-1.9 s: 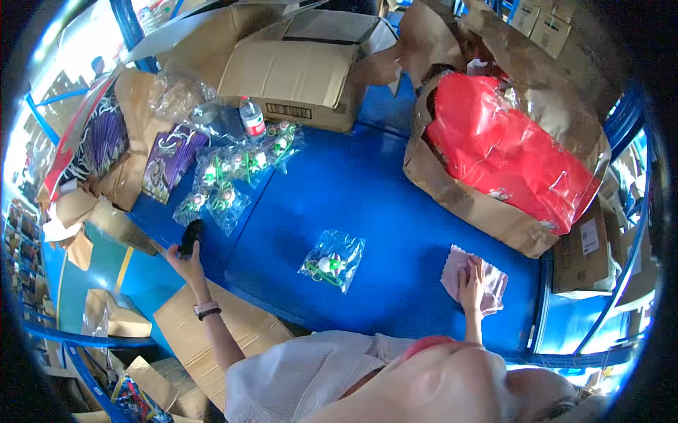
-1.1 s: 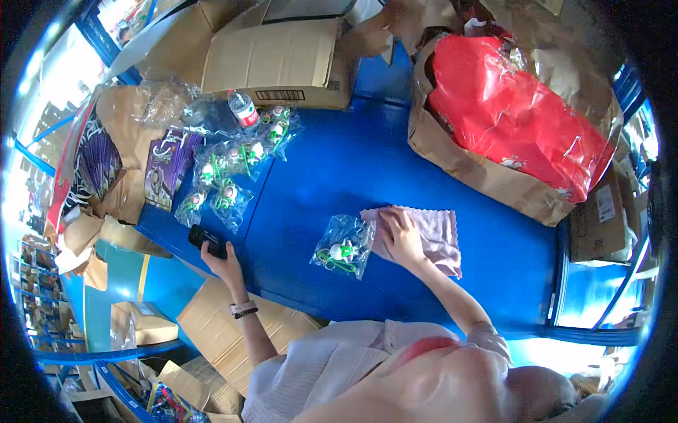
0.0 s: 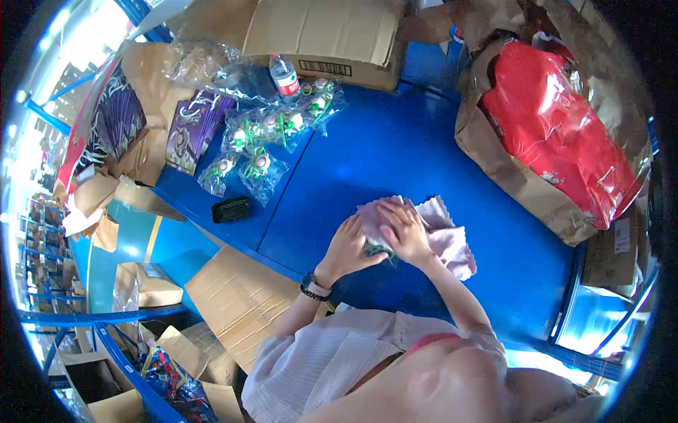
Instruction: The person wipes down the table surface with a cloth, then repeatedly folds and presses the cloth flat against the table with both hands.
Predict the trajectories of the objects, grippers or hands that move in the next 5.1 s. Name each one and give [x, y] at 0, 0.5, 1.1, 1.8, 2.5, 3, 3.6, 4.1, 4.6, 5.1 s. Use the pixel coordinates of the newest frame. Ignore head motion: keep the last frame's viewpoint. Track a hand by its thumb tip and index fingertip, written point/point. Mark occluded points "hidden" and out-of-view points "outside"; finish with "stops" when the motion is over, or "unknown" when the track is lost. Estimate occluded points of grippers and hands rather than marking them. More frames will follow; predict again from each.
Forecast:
pink cleaning cloth: [424, 229] [443, 222] [432, 229] [431, 231] [430, 234] [433, 238] [448, 239] [443, 243] [422, 243] [431, 235]
bagged green and white keychain: [376, 247] [364, 202] [399, 197] [362, 195] [398, 203] [394, 184] [405, 200] [399, 218] [396, 207] [399, 215]
left hand: [381, 247]/[376, 219] [373, 224]/[364, 201] [392, 219]/[392, 194] [360, 205]/[345, 179] [406, 212]/[398, 188] [391, 187]/[383, 162] [405, 225]/[409, 193] [404, 233]/[407, 200] stops
right hand: [382, 229]/[381, 207] [423, 196]/[418, 186] [390, 241]/[391, 205] [408, 216]/[408, 194] [409, 208]/[404, 185] [471, 215]/[450, 194] [486, 224]/[475, 203] [445, 221]/[441, 193] [401, 232]/[407, 208] [411, 215]/[420, 191]

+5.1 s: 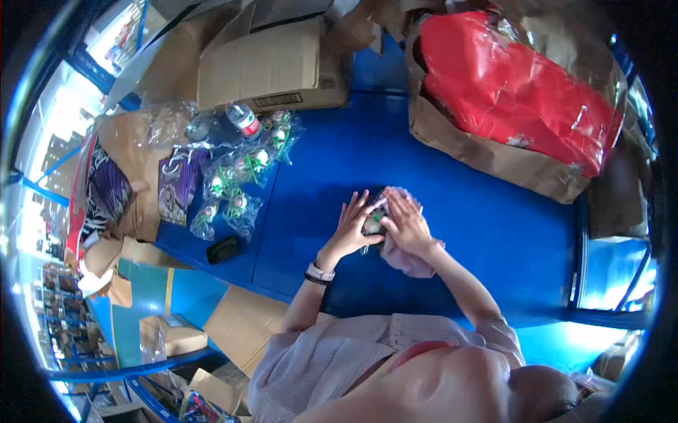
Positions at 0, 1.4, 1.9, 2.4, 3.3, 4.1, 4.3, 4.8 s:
pink cleaning cloth: [406, 235] [352, 151] [353, 182] [336, 147] [376, 142] [537, 241] [533, 241] [398, 268]
bagged green and white keychain: [374, 222] [361, 230] [312, 241] [316, 237] [307, 234] [306, 236] [306, 235] [305, 230]
left hand: [380, 242]/[375, 203] [358, 258]/[358, 235] [315, 266]/[304, 245] [320, 266]/[304, 244] [313, 264]/[298, 245] [308, 262]/[295, 246] stops
right hand: [380, 220]/[386, 194] [318, 144]/[317, 125] [326, 185]/[318, 164] [314, 133]/[312, 122] [357, 123]/[360, 115] [542, 216]/[551, 207] [540, 217]/[551, 209] [347, 302]/[335, 284]

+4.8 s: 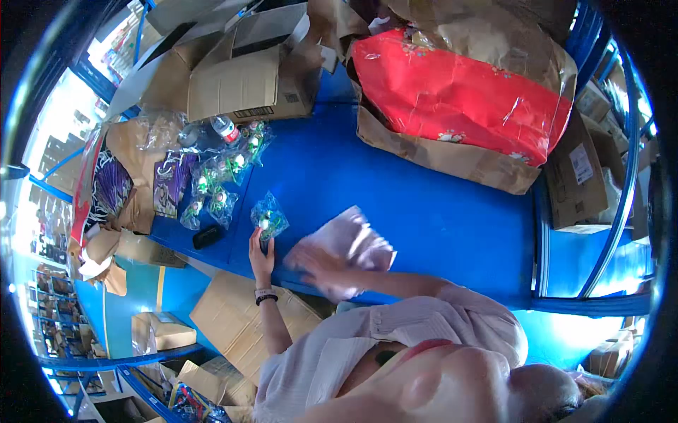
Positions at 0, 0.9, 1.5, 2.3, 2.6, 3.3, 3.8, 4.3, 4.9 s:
pink cleaning cloth: [344, 250] [483, 218] [373, 224] [503, 227] [488, 223] [440, 239] [502, 213] [476, 258] [503, 212]
right hand: [301, 276]/[291, 261] [487, 196]/[497, 188] [338, 222]/[336, 201] [500, 210]/[511, 198] [473, 203]/[484, 191] [424, 231]/[427, 214] [503, 189]/[515, 189] [465, 248]/[479, 233] [512, 203]/[521, 192]

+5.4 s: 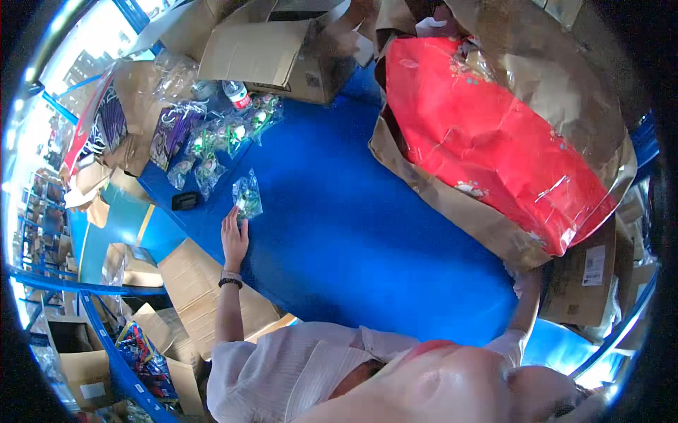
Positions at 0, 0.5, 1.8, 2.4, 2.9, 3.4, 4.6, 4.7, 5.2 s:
pink cleaning cloth: [516, 277] hidden [407, 303] [442, 356] [350, 290] [454, 354] [465, 345] [463, 344] [345, 261]
right hand: [516, 261]/[529, 253] [510, 272]/[523, 262] [397, 287]/[411, 270] [446, 338]/[465, 340] [328, 266]/[337, 247] [474, 345]/[485, 348] [488, 324]/[505, 329] [482, 318]/[502, 323] [305, 243]/[316, 220]

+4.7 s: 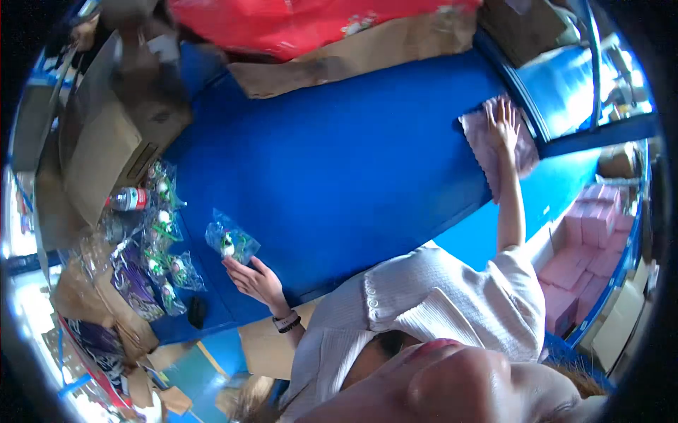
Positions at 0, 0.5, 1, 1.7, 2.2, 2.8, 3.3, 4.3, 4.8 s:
pink cleaning cloth: [496, 143] [342, 191] [355, 219] [267, 170] [237, 116] [250, 199] [233, 141] [358, 116] [287, 236]
bagged green and white keychain: [232, 239] [229, 244] [229, 244] [229, 244] [229, 244] [227, 257] [216, 274] [197, 285] [187, 281]
left hand: [252, 258]/[226, 258] [247, 264]/[224, 263] [247, 264]/[225, 260] [249, 265]/[225, 261] [244, 266]/[223, 263] [233, 279]/[223, 270] [223, 298]/[217, 288] [205, 307]/[198, 301] [193, 301]/[185, 297]
right hand: [484, 110]/[501, 98] [298, 219]/[283, 194] [349, 267]/[321, 249] [239, 172]/[227, 148] [208, 110]/[210, 91] [237, 218]/[216, 204] [220, 145]/[204, 142] [339, 120]/[334, 97] [277, 264]/[257, 251]

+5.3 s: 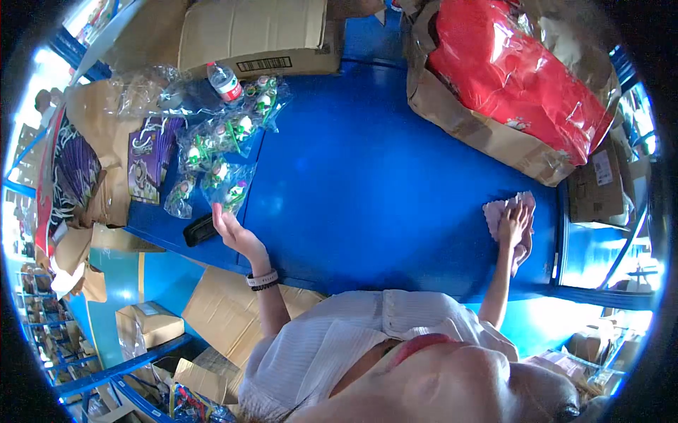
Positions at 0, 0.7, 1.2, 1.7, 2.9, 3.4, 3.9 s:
pink cleaning cloth: [512, 227] [403, 211] [483, 198] [416, 216] [361, 144] [330, 198] [326, 104]
bagged green and white keychain: [235, 192] [240, 189] [219, 178] [230, 162] [234, 167] stops
right hand: [497, 206]/[510, 195] [391, 219]/[390, 201] [459, 189]/[471, 172] [400, 225]/[401, 202] [333, 146]/[335, 124] [301, 233]/[283, 217] [299, 105]/[302, 86]

